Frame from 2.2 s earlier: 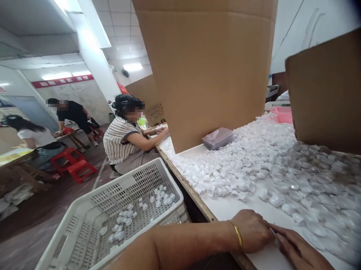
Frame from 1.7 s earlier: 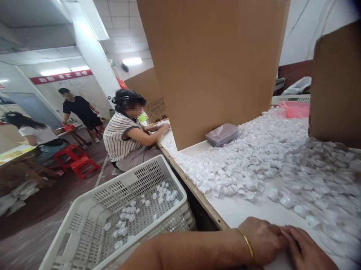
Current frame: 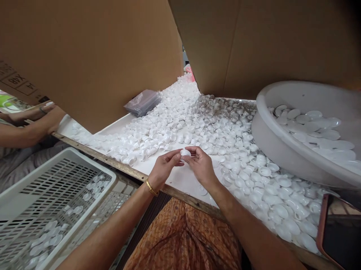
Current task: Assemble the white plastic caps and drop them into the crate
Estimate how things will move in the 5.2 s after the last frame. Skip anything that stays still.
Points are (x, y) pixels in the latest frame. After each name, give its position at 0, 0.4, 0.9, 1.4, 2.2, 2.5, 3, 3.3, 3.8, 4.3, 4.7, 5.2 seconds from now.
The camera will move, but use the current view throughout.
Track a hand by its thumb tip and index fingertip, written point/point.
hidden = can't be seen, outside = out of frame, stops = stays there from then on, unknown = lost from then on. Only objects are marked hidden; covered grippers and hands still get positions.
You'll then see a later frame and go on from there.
white plastic cap: hidden hidden hidden hidden hidden hidden (169, 157) (172, 164) (183, 169) (181, 168) (178, 166) (172, 163)
left hand: (182, 154)/(184, 151) (178, 157)/(181, 150) (181, 158)/(183, 151) (183, 146)/(187, 151) (124, 166)/(122, 166) (127, 164)/(128, 162) (169, 157)/(167, 161) (173, 163)/(173, 159) (181, 172)/(177, 177) (180, 176)/(178, 178) (180, 177)/(181, 176) (171, 165)/(173, 169)
right hand: (183, 155)/(185, 150) (180, 160)/(182, 151) (183, 159)/(185, 151) (192, 148)/(190, 150) (197, 168)/(199, 165) (194, 180)/(192, 175) (183, 171)/(180, 167) (184, 175)/(181, 167) (184, 174)/(181, 167) (183, 167)/(180, 162) (180, 166)/(179, 169) (192, 156)/(189, 155)

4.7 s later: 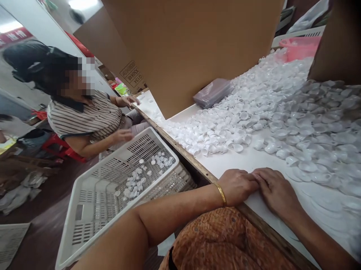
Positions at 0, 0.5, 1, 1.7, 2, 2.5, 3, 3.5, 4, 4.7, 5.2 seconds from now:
white plastic cap: (257, 175) (254, 170) (203, 162) (178, 155) hidden hidden hidden hidden hidden hidden hidden
white plastic cap: hidden hidden hidden hidden hidden hidden hidden (253, 167) (241, 170) (261, 185) (268, 180)
flat white plastic lid: hidden hidden hidden hidden hidden hidden (283, 192) (277, 185) (252, 188) (262, 186) hidden
left hand: (256, 189)/(255, 188) (254, 172)/(253, 177) (207, 158)/(207, 160) (175, 157)/(176, 160) unknown
right hand: (258, 175)/(252, 178) (291, 171)/(282, 168) (299, 206)/(293, 197) (308, 211)/(301, 202) (309, 207)/(304, 198) (296, 204)/(291, 196) (286, 194)/(282, 188) (284, 181)/(276, 177) (263, 185)/(258, 182) (259, 195)/(259, 181) (270, 176)/(261, 173)

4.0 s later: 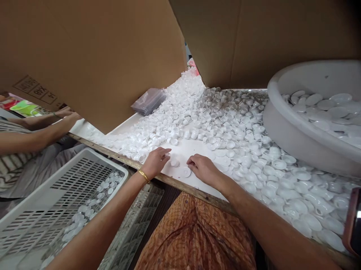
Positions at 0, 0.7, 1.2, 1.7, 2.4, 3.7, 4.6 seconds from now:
white plastic cap: (175, 161) (189, 167) (191, 161) (191, 164) hidden hidden hidden
flat white plastic lid: (184, 172) (191, 167) hidden hidden hidden hidden hidden
white plastic cap: hidden hidden hidden hidden (178, 161) (194, 161) hidden
left hand: (170, 157)/(173, 151) (187, 168)/(184, 172) (191, 170)/(186, 173) (190, 170)/(189, 173) (154, 168)/(154, 171) (191, 164)/(187, 168) (193, 164)/(191, 166)
right hand: (190, 166)/(187, 166) (191, 174)/(189, 165) (192, 158)/(188, 158) (190, 160)/(189, 162) (199, 154)/(198, 154) (191, 164)/(190, 159) (192, 154)/(193, 158)

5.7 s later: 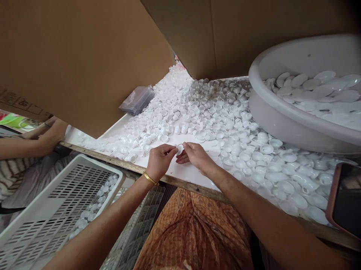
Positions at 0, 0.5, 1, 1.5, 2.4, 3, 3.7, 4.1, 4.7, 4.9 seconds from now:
left hand: (177, 149)/(178, 153) (182, 151)/(184, 155) (179, 149)/(182, 152) (174, 147)/(177, 148) (120, 164)/(123, 164) (174, 155)/(174, 158) (181, 161)/(176, 165) (180, 162)/(177, 165) (152, 159)/(154, 161) (99, 185)/(96, 193)
right hand: (183, 144)/(181, 150) (187, 149)/(183, 152) (185, 147)/(182, 151) (179, 143)/(177, 151) (193, 151)/(194, 149) (186, 154)/(182, 153) (182, 153)/(180, 156) (181, 154)/(181, 157) (190, 143)/(187, 141) (200, 139)/(199, 141)

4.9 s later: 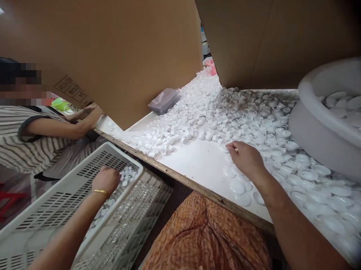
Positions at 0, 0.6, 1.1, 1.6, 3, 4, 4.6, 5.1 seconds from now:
white plastic cap: hidden hidden hidden (182, 142) (203, 155) (207, 156) (205, 160) hidden
left hand: (126, 171)/(122, 178) (129, 181)/(127, 181) (169, 151)/(169, 146) (181, 153)/(182, 147) (201, 155)/(202, 156) (207, 160)/(207, 161) (200, 158)/(201, 162) (147, 157)/(146, 158)
right hand: (230, 147)/(228, 149) (223, 163)/(222, 166) (219, 180)/(213, 168) (207, 166)/(202, 167) (207, 156)/(208, 159) (207, 155)/(206, 157) (212, 153)/(210, 155) (234, 167)/(235, 161)

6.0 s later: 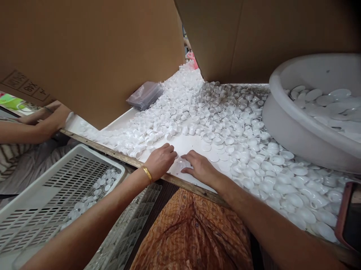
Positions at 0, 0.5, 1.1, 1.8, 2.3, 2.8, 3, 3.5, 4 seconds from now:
white plastic cap: (177, 157) (181, 162) (184, 158) (184, 157) (175, 152) (182, 151) (183, 150) hidden hidden
left hand: (174, 158)/(172, 162) (179, 164)/(175, 169) (182, 163)/(180, 168) (183, 163)/(187, 164) (176, 154)/(177, 157) (181, 149)/(181, 153) (181, 148)/(181, 152) (129, 158)/(125, 164) (150, 152)/(151, 150)
right hand: (183, 169)/(182, 160) (184, 166)/(183, 161) (186, 156)/(183, 158) (185, 155)/(184, 158) (186, 149)/(184, 149) (184, 147)/(183, 153) (185, 147)/(184, 153) (209, 135)/(206, 136) (205, 151)/(205, 148)

